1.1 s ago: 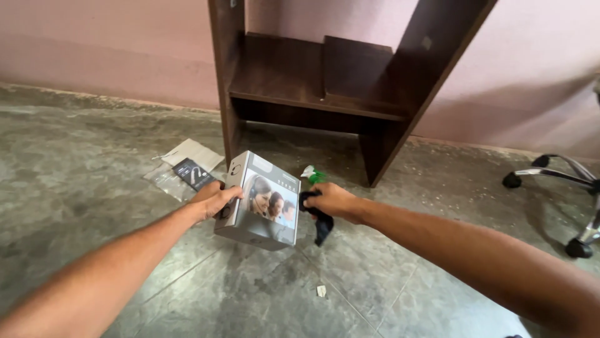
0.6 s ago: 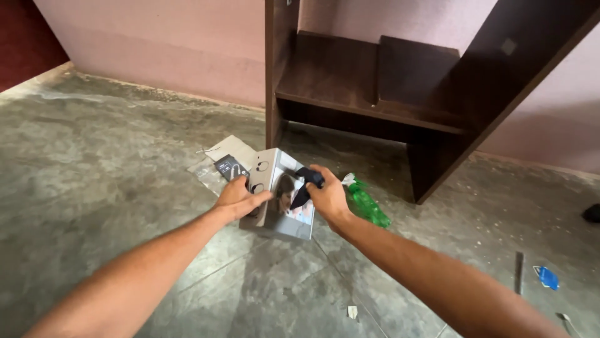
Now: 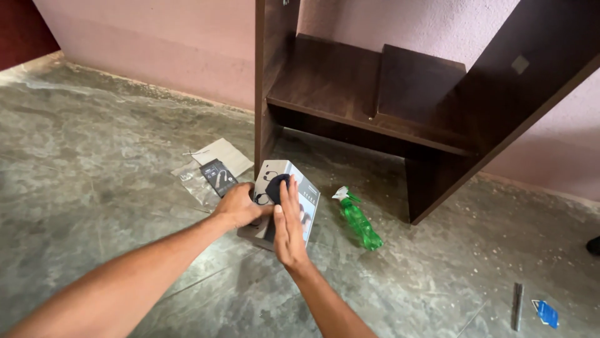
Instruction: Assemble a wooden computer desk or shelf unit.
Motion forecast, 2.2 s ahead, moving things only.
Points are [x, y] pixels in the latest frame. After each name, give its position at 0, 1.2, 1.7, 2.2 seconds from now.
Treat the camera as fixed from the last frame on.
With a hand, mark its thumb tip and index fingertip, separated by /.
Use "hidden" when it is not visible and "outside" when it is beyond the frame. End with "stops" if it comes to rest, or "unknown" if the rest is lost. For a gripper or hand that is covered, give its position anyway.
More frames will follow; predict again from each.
gray headset box: [284, 202] [292, 228] [307, 228] [302, 235]
dark cleaning cloth: [277, 188] [300, 171] [296, 203] [310, 185]
left hand: [273, 209]/[261, 198] [288, 239]/[278, 202] [291, 238]/[274, 175] [286, 248]/[286, 202]
right hand: [279, 208]/[283, 182] [309, 184]/[304, 168] [296, 229]/[284, 210] [321, 185]/[312, 176]

